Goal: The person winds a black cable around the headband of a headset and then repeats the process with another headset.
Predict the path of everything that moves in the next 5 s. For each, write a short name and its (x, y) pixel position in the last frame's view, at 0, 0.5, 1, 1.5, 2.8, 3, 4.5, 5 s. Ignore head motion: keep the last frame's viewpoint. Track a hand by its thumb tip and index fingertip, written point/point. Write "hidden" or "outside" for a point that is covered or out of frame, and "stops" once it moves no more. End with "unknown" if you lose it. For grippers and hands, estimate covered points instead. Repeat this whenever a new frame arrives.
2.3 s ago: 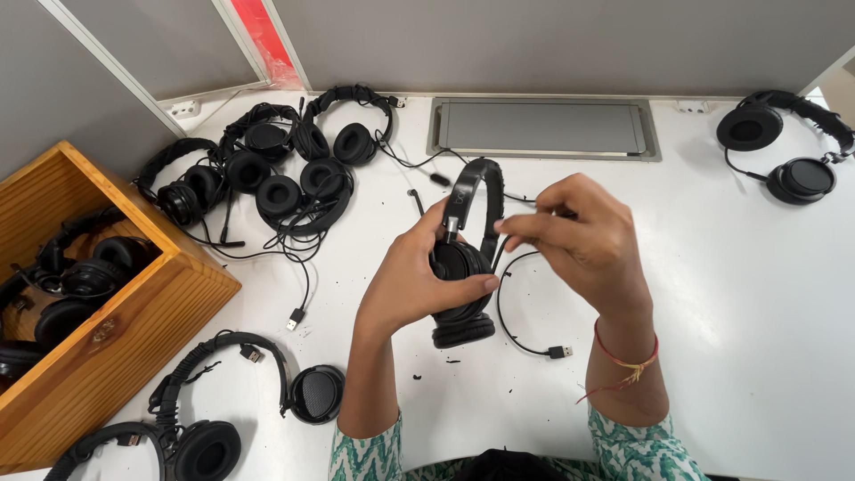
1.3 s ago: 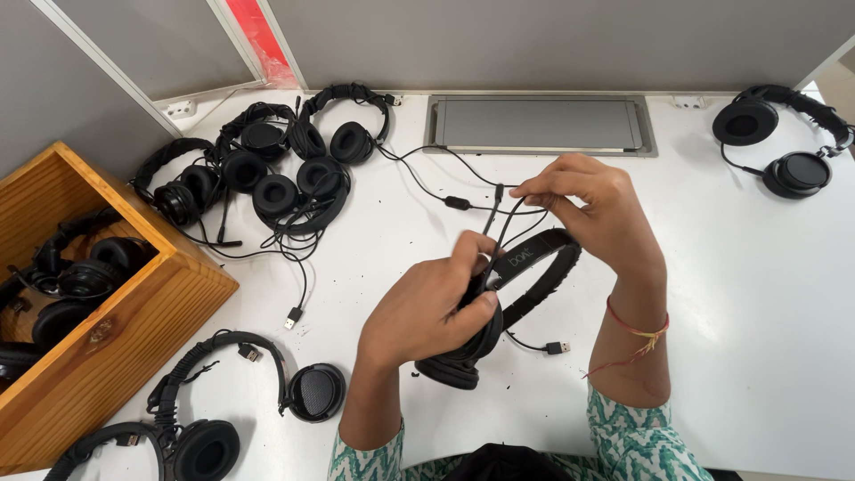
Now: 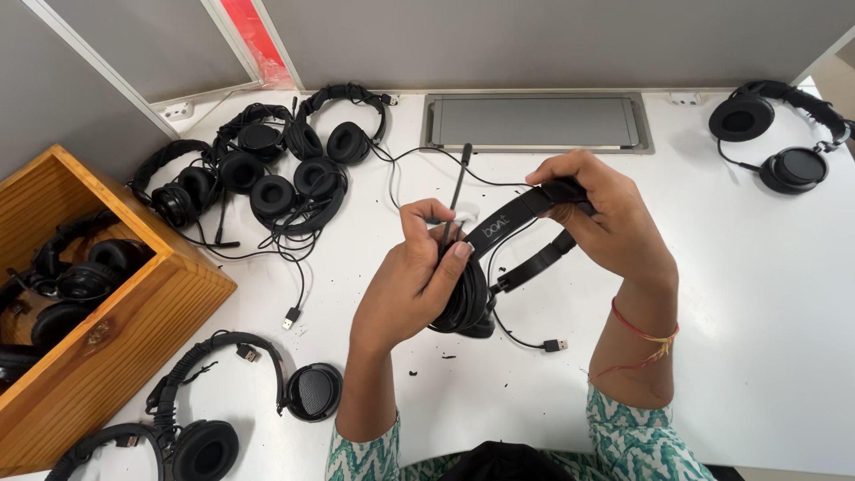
black headset with boom microphone and USB cable: (497, 254) (499, 252) (509, 242) (507, 255) (452, 221) (456, 235) (487, 254) (434, 235)
left hand: (462, 240)/(450, 219) (462, 234)/(443, 212) (484, 251)/(458, 230) (482, 244)/(471, 210) (450, 217)/(428, 186) (466, 223)/(452, 179) (466, 241)/(488, 201) (384, 212)/(399, 175)
right hand: (540, 203)/(539, 183) (541, 188)/(543, 180) (540, 179)/(544, 176) (530, 174)/(535, 170) (508, 237)/(498, 239) (509, 231)/(496, 223) (514, 194)/(522, 180) (520, 226)/(529, 222)

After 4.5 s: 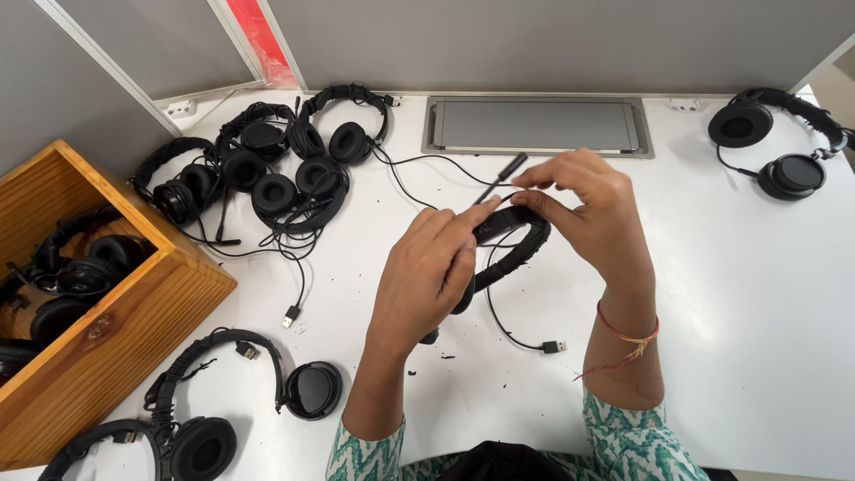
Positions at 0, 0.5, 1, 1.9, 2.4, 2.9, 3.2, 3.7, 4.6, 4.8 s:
black headset with boom microphone and USB cable: (488, 254) (435, 234) (433, 242) (441, 248) (405, 247) (409, 258) (404, 262) (385, 258) (394, 265) (395, 268)
left hand: (467, 241)/(489, 201) (386, 211)/(402, 174) (380, 222)/(396, 178) (371, 256)/(393, 204) (334, 254)/(354, 208) (346, 272)/(365, 244) (340, 280)/(358, 254) (318, 282)/(337, 254) (329, 288)/(350, 262) (331, 293)/(353, 249)
right hand: (516, 194)/(524, 180) (522, 226)/(530, 223) (444, 229)/(458, 208) (784, 367)/(729, 381) (683, 280)/(650, 260) (443, 176)/(436, 190) (384, 166)/(396, 162) (415, 190)/(413, 188) (505, 182)/(508, 178) (436, 169)/(436, 160)

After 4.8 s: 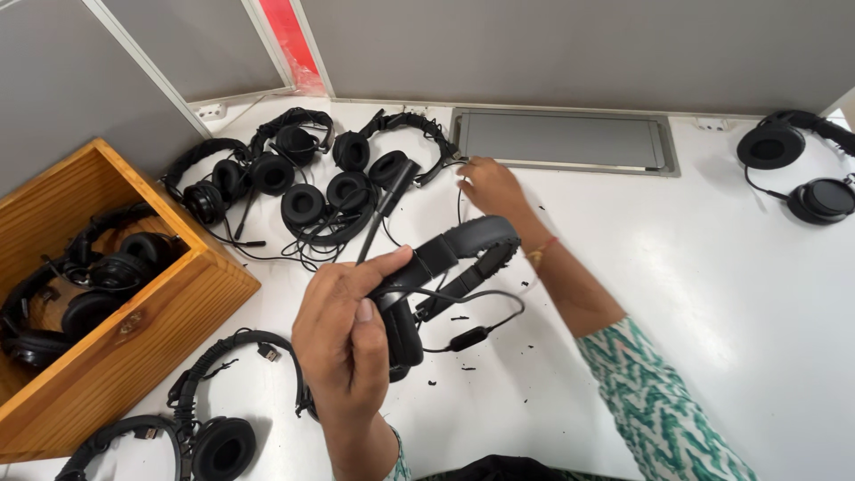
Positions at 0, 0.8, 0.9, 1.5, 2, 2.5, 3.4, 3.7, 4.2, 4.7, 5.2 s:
black headset with boom microphone and USB cable: (430, 281) (437, 286) (435, 284) (429, 284) (434, 286) (433, 283) (481, 310) (497, 330) (431, 271) (425, 265) (424, 260)
left hand: (367, 302)/(390, 260) (373, 312)/(398, 259) (371, 311)/(396, 259) (364, 308)/(390, 256) (375, 310)/(399, 259) (374, 304)/(399, 253) (437, 296)/(470, 252) (447, 276)/(486, 241) (363, 241)/(377, 194) (353, 238)/(365, 191) (364, 235)/(373, 186)
right hand: (459, 181)/(460, 172) (501, 201)/(502, 201) (522, 211)/(520, 212) (607, 261)/(613, 264) (467, 198)/(472, 189) (558, 211)/(556, 212) (604, 125)/(598, 134) (511, 177)/(493, 171) (541, 267)/(537, 265) (456, 353)/(456, 337) (440, 342)/(435, 318)

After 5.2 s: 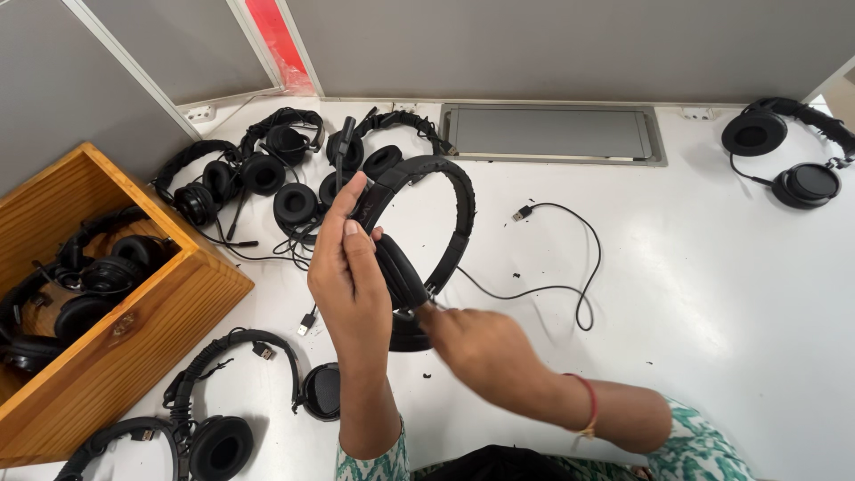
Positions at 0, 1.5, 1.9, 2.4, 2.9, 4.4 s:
black headset with boom microphone and USB cable: (412, 251) (449, 263) (459, 257) (477, 240) (484, 239) (478, 254)
left hand: (350, 228)/(358, 180) (387, 236)/(402, 191) (401, 229)/(412, 184) (412, 223)/(425, 182) (424, 224)/(435, 182) (453, 221)/(449, 185)
right hand: (431, 332)/(425, 308) (443, 291)/(423, 258) (420, 376)/(426, 344) (474, 340)/(469, 341) (439, 340)/(448, 296) (445, 306)/(440, 300)

